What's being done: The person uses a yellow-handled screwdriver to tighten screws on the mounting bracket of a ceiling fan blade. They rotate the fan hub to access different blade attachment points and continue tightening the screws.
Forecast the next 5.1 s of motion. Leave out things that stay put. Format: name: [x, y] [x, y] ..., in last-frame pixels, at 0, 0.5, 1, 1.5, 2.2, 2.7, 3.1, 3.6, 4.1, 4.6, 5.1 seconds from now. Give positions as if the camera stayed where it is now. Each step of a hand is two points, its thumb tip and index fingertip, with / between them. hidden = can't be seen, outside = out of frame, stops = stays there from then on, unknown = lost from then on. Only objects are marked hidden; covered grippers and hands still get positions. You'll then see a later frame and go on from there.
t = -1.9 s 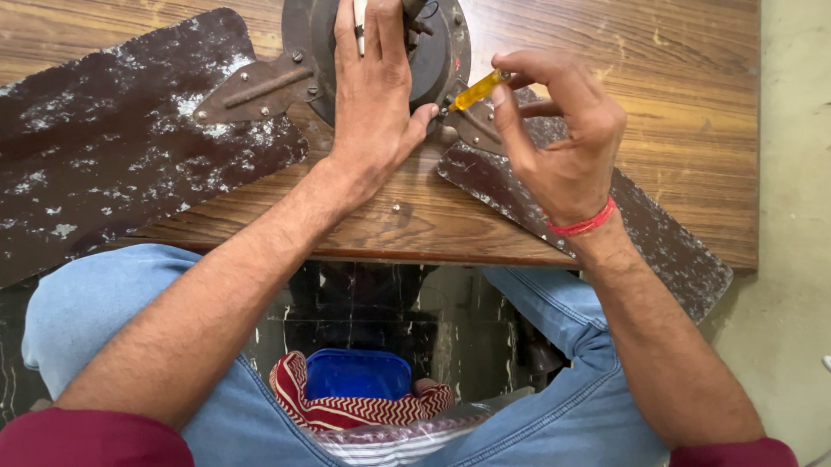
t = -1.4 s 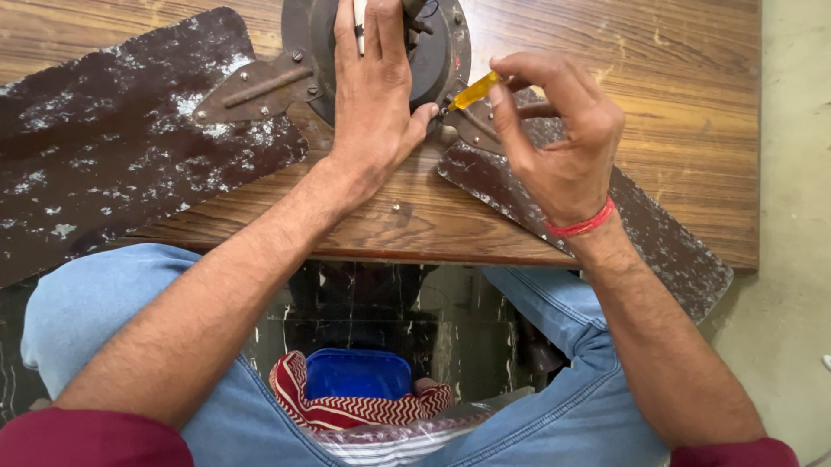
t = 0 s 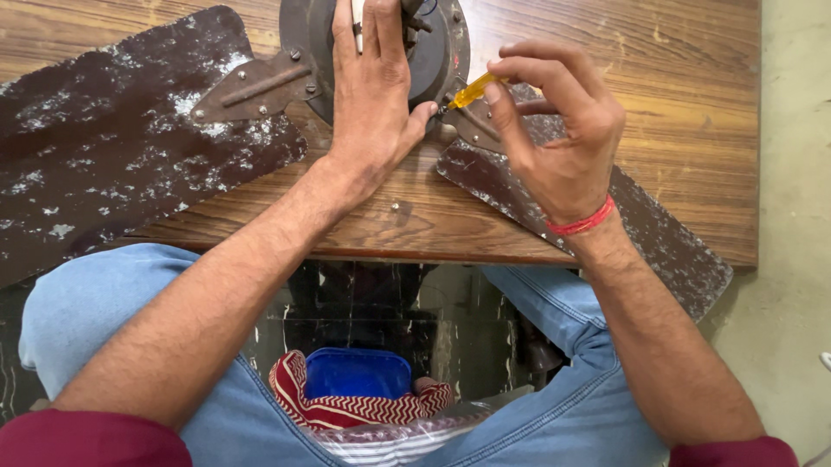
right hand: [496, 83]/[496, 72] [494, 85]/[496, 70] [499, 78]/[496, 67] [501, 78]/[502, 64] [490, 85]/[493, 68] [493, 83]/[496, 70] [502, 75]/[500, 53] [498, 76]/[503, 62] [498, 79]/[499, 62] [490, 83]/[501, 65] [506, 76]/[501, 54]

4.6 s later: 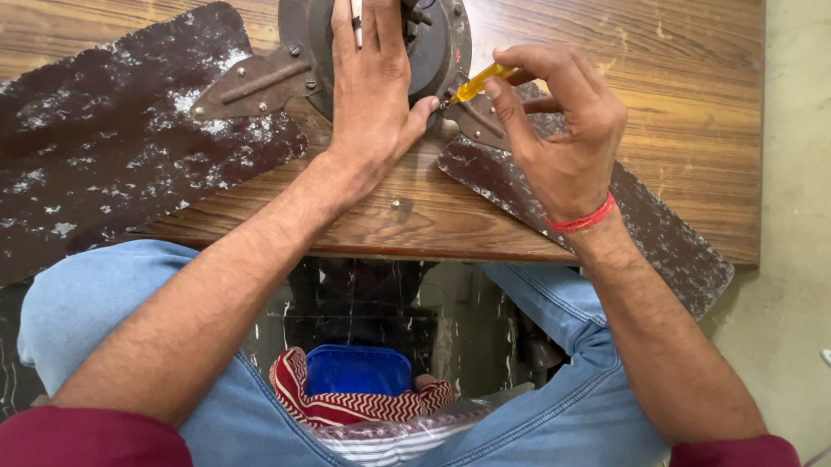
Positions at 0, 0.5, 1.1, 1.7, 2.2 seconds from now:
right hand: [490, 80]/[502, 62] [507, 73]/[502, 51] [496, 73]/[505, 43] [447, 114]/[454, 88] [448, 109]/[452, 90]

